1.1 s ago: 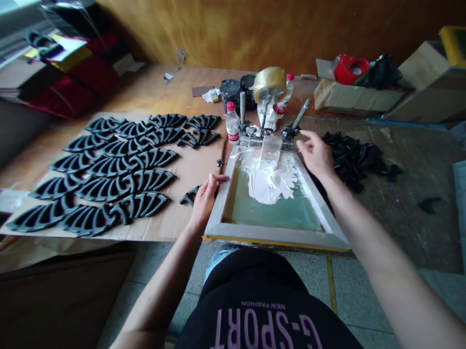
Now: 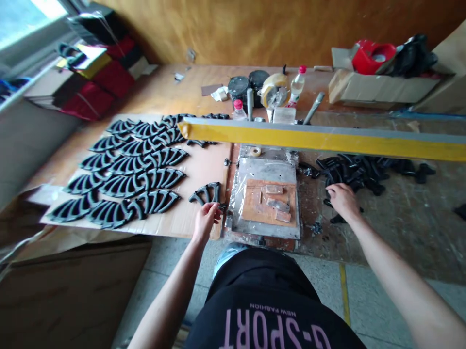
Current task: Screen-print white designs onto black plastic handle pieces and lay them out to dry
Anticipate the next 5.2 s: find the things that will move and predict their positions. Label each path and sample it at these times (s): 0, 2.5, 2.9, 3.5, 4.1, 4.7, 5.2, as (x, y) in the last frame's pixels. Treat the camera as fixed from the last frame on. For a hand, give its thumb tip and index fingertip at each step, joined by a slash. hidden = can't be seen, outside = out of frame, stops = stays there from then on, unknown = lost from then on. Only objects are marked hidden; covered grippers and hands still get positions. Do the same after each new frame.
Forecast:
hinged screen-printing frame: (306, 138) (307, 130) (272, 196) (270, 194) (271, 198) (305, 134) (305, 134)
small ink squeegee: (284, 115) (284, 115) (284, 115) (278, 207) (277, 158) (283, 122) (283, 122)
black plastic handle: (198, 202) (188, 206) stops
black plastic handle: (330, 201) (272, 197) hidden hidden hidden (268, 195) (185, 216)
left hand: (218, 204)/(218, 206) (210, 138)/(229, 138) (234, 195)/(234, 187) (239, 198)/(237, 192) (231, 190)/(233, 184) (247, 191)/(255, 195) (187, 213)/(195, 221)
right hand: (331, 191)/(326, 190) (272, 217)/(266, 214) (305, 167)/(310, 153) (282, 205)/(276, 209) (278, 160)/(279, 143) (279, 198)/(270, 193) (204, 216)/(202, 215)

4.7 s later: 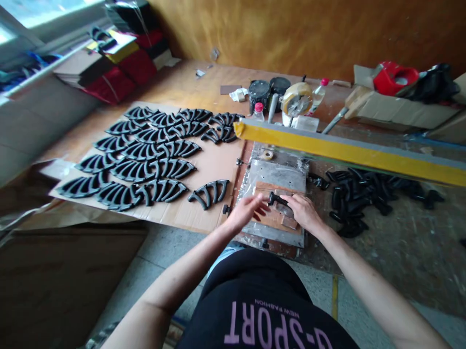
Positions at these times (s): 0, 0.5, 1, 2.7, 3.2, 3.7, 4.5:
hinged screen-printing frame: (320, 147) (320, 147) (320, 147) (320, 147) (320, 147) (320, 147) (281, 200)
black plastic handle: (278, 200) (194, 208) (195, 204) hidden hidden hidden hidden
left hand: (263, 192)/(268, 198) (196, 206)/(202, 214) (197, 204)/(200, 211) (210, 166)/(210, 167) (217, 183)/(216, 183) (220, 192)/(217, 191) (243, 184)/(248, 183)
right hand: (289, 204)/(280, 197) (213, 211)/(211, 210) (206, 203)/(206, 195) (281, 178)/(283, 175) (341, 213)/(347, 210) (343, 217)/(343, 209) (330, 190)/(325, 184)

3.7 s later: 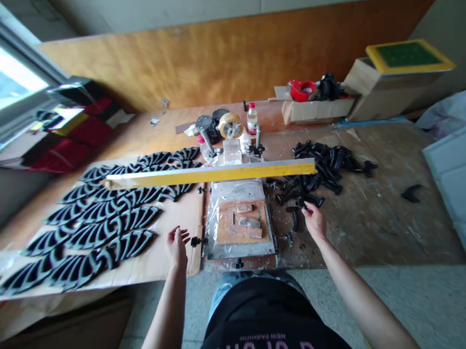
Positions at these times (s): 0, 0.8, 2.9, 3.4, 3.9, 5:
hinged screen-printing frame: (222, 172) (233, 216) (249, 158) (249, 158) (245, 214) (245, 213)
small ink squeegee: (232, 151) (232, 151) (232, 151) (232, 151) (232, 151) (234, 217)
black plastic handle: (306, 205) hidden (188, 220) (160, 233) stops
black plastic handle: hidden hidden (268, 207) (246, 213) hidden hidden
left hand: (181, 228)/(180, 226) (186, 214)/(198, 211) (204, 218)/(207, 227) (190, 205)/(189, 205) (184, 213)/(198, 211) (208, 225)/(207, 216)
right hand: (301, 209)/(301, 202) (273, 191)/(271, 186) (266, 213)/(267, 210) (255, 214)/(249, 210) (268, 197)/(263, 195) (234, 220)/(229, 216)

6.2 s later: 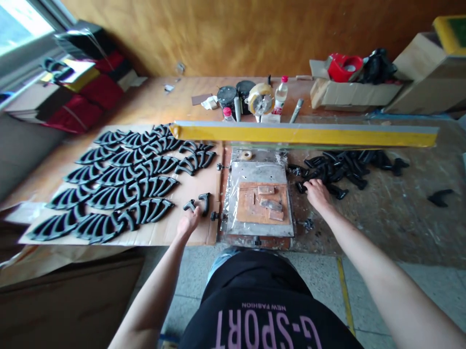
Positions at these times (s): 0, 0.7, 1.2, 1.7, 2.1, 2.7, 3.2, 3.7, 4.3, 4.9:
hinged screen-printing frame: (288, 134) (291, 133) (263, 196) (262, 194) (262, 195) (286, 137) (286, 137) (286, 137) (271, 193) (262, 195)
small ink squeegee: (270, 118) (270, 118) (267, 166) (266, 199) (263, 186) (270, 121) (270, 121) (270, 121) (270, 121) (263, 206)
black plastic handle: (303, 187) (261, 198) hidden hidden hidden (262, 197) (185, 212) stops
black plastic handle: hidden hidden hidden hidden hidden hidden (321, 185) (312, 184) hidden hidden
right hand: (310, 188)/(304, 186) (260, 198)/(263, 197) (272, 172)/(276, 156) (268, 204)/(265, 205) (260, 192)/(256, 184) (269, 198)/(273, 198) (326, 188)/(321, 186) (307, 188)/(309, 182) (288, 186)/(286, 185) (269, 204)/(263, 207)

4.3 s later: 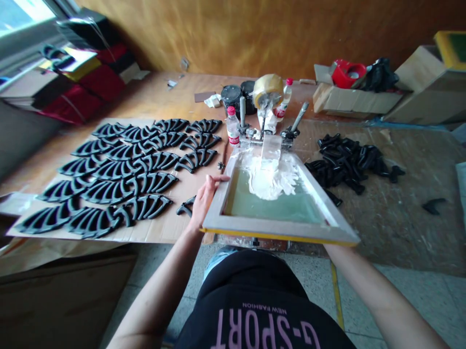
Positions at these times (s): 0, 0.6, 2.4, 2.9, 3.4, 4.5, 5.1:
hinged screen-printing frame: (273, 194) (262, 195) (293, 139) (293, 139) (272, 196) (264, 198) (289, 136)
small ink squeegee: (272, 148) (263, 206) (273, 121) (273, 121) (273, 121) (266, 163) (272, 122)
black plastic handle: hidden hidden (324, 187) (272, 196) hidden hidden (263, 198)
left hand: (211, 176)/(228, 180) (231, 203)/(229, 195) (180, 215)/(188, 221) (198, 184)/(203, 192) (217, 184)/(227, 183) (227, 198)/(226, 190) (232, 168)/(239, 169)
right hand: (289, 188)/(286, 187) (269, 205)/(263, 208) (323, 194)/(322, 192) (281, 196)/(275, 190) (295, 184)/(294, 182) (267, 171)/(265, 156) (269, 199)/(273, 199)

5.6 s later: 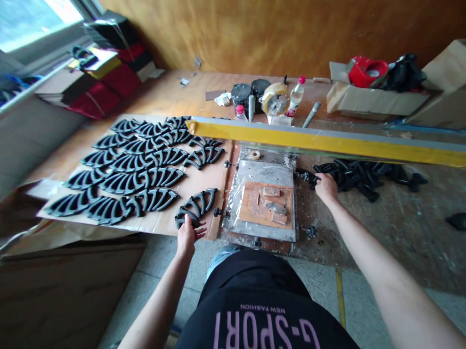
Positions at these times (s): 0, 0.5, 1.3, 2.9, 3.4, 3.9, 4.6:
hinged screen-printing frame: (302, 140) (302, 140) (302, 140) (309, 150) (268, 197) (266, 197) (293, 165)
small ink squeegee: (280, 121) (280, 121) (280, 121) (280, 121) (273, 168) (267, 202) (282, 131)
black plastic handle: (211, 198) (211, 198) (207, 197) hidden (216, 175) stops
black plastic handle: (202, 202) (202, 202) (200, 199) hidden (208, 176) stops
black plastic handle: (194, 207) (194, 207) (192, 201) hidden (200, 177) stops
black plastic handle: (187, 212) (187, 212) (178, 209) hidden (192, 180) stops
black plastic handle: (183, 220) (184, 217) (179, 217) hidden (185, 185) stops
black plastic handle: (315, 179) (318, 178) (266, 200) (266, 197) hidden hidden (271, 199)
left hand: (191, 215)/(202, 220) (190, 213)/(189, 220) (211, 208)/(203, 203) (212, 137)/(233, 139) (238, 200)/(233, 190) (237, 199)/(235, 194) (213, 145)/(230, 146)
right hand: (318, 181)/(313, 176) (319, 183)/(318, 179) (225, 207)/(222, 206) (274, 212)/(269, 208) (272, 176)/(272, 162) (274, 204)/(266, 204) (302, 171)/(301, 175)

